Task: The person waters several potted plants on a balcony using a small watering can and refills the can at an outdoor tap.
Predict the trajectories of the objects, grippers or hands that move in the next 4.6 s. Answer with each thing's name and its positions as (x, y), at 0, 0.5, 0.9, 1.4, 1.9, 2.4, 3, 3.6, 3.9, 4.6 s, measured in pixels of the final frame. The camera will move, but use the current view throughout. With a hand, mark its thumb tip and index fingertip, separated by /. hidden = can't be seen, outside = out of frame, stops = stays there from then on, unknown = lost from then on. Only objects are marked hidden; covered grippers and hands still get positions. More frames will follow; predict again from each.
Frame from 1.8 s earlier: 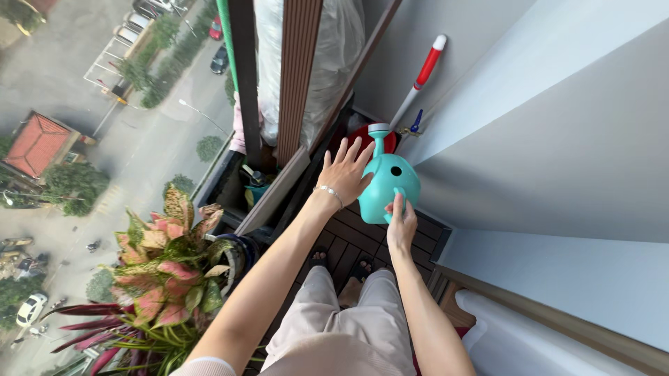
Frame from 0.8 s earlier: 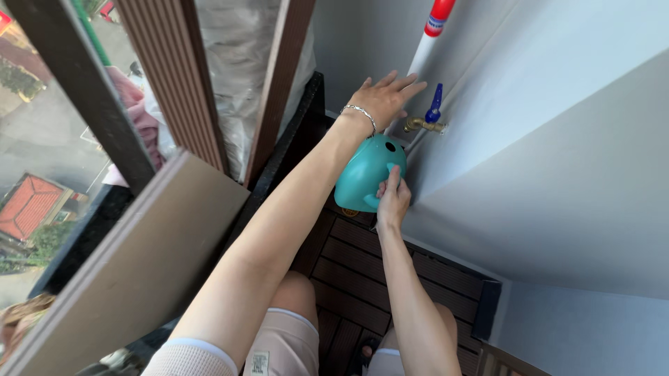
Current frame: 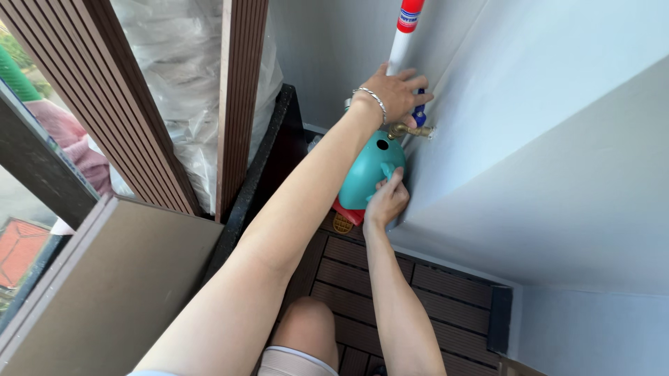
turquoise watering can: (372, 171) (375, 173) (377, 175) (383, 173) (382, 174) (379, 175) (378, 175) (376, 171) (376, 165) (373, 154)
blue tap lever: (419, 109) (418, 115) (417, 116) (418, 115) (411, 117) (406, 120) (406, 119) (404, 115) (406, 108) (404, 95)
left hand: (413, 130)/(432, 97) (415, 136)/(430, 102) (415, 139)/(427, 103) (417, 135)/(426, 100) (414, 139)/(421, 101) (409, 142)/(414, 104) (408, 142)/(415, 104) (406, 138)/(413, 101) (406, 130)/(416, 93) (404, 118)/(412, 79)
right hand: (401, 166)/(378, 185) (397, 160)/(381, 190) (399, 161)/(380, 189) (399, 158)/(380, 185) (395, 159)/(375, 184) (392, 161)/(372, 186) (392, 161)/(372, 188) (389, 157)/(370, 182) (391, 150)/(373, 180) (388, 139)/(371, 170)

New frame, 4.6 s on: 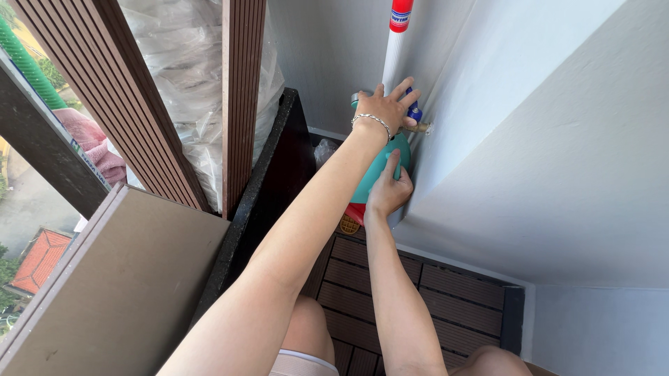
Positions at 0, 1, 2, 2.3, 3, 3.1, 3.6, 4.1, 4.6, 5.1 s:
turquoise watering can: (382, 164) (378, 158) (378, 157) (379, 155) (381, 155) (382, 155) (377, 158) (372, 163) (359, 209) outside
blue tap lever: (414, 107) (410, 100) (410, 97) (411, 95) (413, 93) (415, 94) (412, 92) (415, 79) (500, 172) (500, 172)
left hand: (413, 129)/(420, 91) (412, 120)/(416, 85) (420, 120)/(418, 79) (423, 117)/(405, 73) (420, 118)/(411, 90) (419, 119)/(411, 92) (413, 119)/(414, 78) (420, 98)/(418, 55) (337, 170)/(318, 119) unknown
right hand: (396, 149)/(380, 180) (394, 142)/(380, 174) (394, 140)/(378, 172) (394, 139)/(379, 172) (397, 139)/(382, 172) (397, 141)/(382, 173) (394, 140)/(382, 175) (379, 153)/(372, 179) (375, 224)/(366, 246) outside

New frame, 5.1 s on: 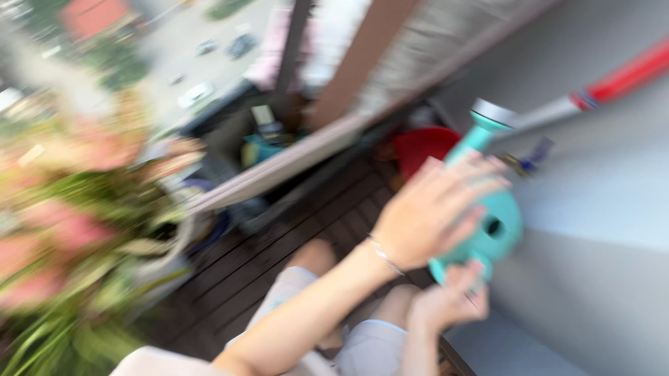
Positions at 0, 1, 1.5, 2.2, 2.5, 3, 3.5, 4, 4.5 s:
turquoise watering can: (481, 221) (260, 328) (176, 340) (117, 296) (118, 290) (125, 280) (128, 266) stops
left hand: (478, 211)/(495, 180) outside/(124, 357) (73, 370)/(51, 343) (46, 308)/(27, 277) (57, 277)/(43, 248) (71, 267)/(60, 238) (70, 260)/(58, 232) (65, 253)/(49, 225) (65, 253)/(53, 224)
right hand: (478, 261)/(455, 271) (285, 343)/(299, 362) (183, 358)/(205, 365) (120, 301)/(133, 318) (120, 286)/(132, 303) (126, 268)/(140, 286) (130, 247)/(141, 270) stops

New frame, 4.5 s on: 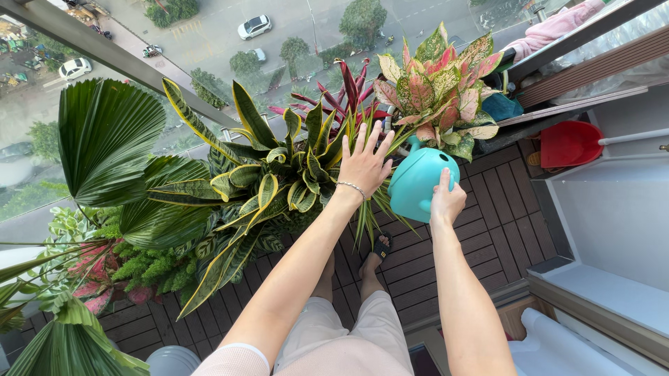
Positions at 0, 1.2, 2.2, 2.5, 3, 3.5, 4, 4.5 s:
turquoise watering can: (423, 184) (474, 217) (447, 240) (426, 223) (409, 192) (399, 184) (415, 187) (400, 198)
left hand: (391, 162)/(391, 131) (356, 237)/(341, 211) (319, 333)/(289, 315) (323, 332)/(292, 317) (349, 307)/(317, 298) (354, 291)/(321, 284) (351, 289)/(320, 280) (336, 303)/(303, 298)
right hand: (447, 168)/(435, 190) (518, 242)/(509, 263) (487, 239)/(489, 256) (446, 213)/(454, 214) (400, 179)/(412, 174) (385, 175)/(394, 167) (411, 172)/(427, 171) (405, 182)/(422, 183)

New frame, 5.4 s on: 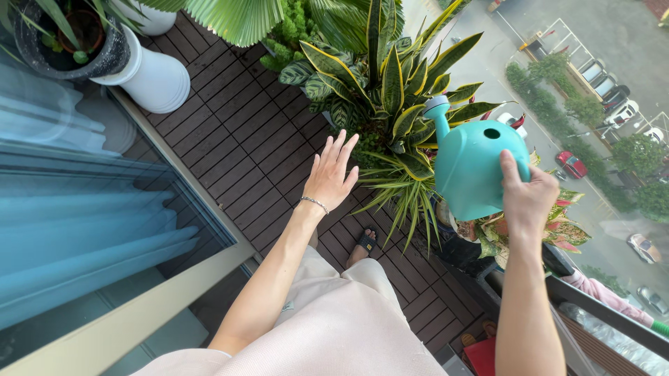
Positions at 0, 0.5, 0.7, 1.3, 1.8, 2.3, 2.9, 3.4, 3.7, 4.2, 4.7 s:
turquoise watering can: (480, 167) (474, 155) (476, 153) (484, 131) (495, 150) (512, 173) (517, 170) (488, 139) (461, 126) (473, 137) (448, 148)
left hand: (356, 168)/(355, 135) (352, 159)/(356, 125) (352, 157)/(355, 123) (349, 154)/(351, 118) (353, 158)/(356, 123) (365, 166)/(371, 132) (366, 165)/(371, 131) (347, 152)/(349, 118) (329, 147)/(330, 112) (314, 138)/(316, 103) (306, 134)/(310, 99)
right hand: (505, 154)/(504, 179) (492, 132)/(501, 149) (492, 127)/(501, 142) (493, 98)/(508, 114) (516, 124)/(527, 138) (533, 148)/(543, 164) (541, 148)/(549, 161) (511, 117)/(520, 133) (483, 102)/(494, 121) (506, 119)/(514, 139) (486, 129)/(488, 152)

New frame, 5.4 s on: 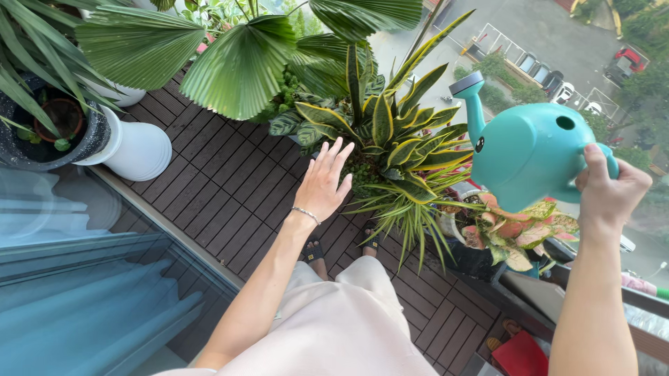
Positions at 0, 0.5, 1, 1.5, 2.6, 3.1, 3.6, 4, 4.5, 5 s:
turquoise watering can: (531, 155) (540, 98) (509, 67) (494, 61) (487, 59) (482, 58) (475, 52) (472, 51) (471, 52) (490, 55)
left hand: (350, 177)/(351, 144) (407, 138)/(409, 104) (441, 108)/(444, 71) (452, 81)/(456, 48) (440, 81)/(444, 48) (432, 81)/(436, 47) (429, 80)/(433, 47) (427, 81)/(431, 48) (428, 82)/(433, 48) (440, 89)/(443, 56)
right hand: (588, 151)/(579, 173) (568, 80)/(576, 95) (508, 55)/(526, 57) (484, 59)/(502, 58) (478, 59)/(498, 57) (473, 59)/(493, 56) (466, 55)/(486, 52) (460, 57)/(486, 53) (460, 58)/(486, 54) (483, 60)/(507, 58)

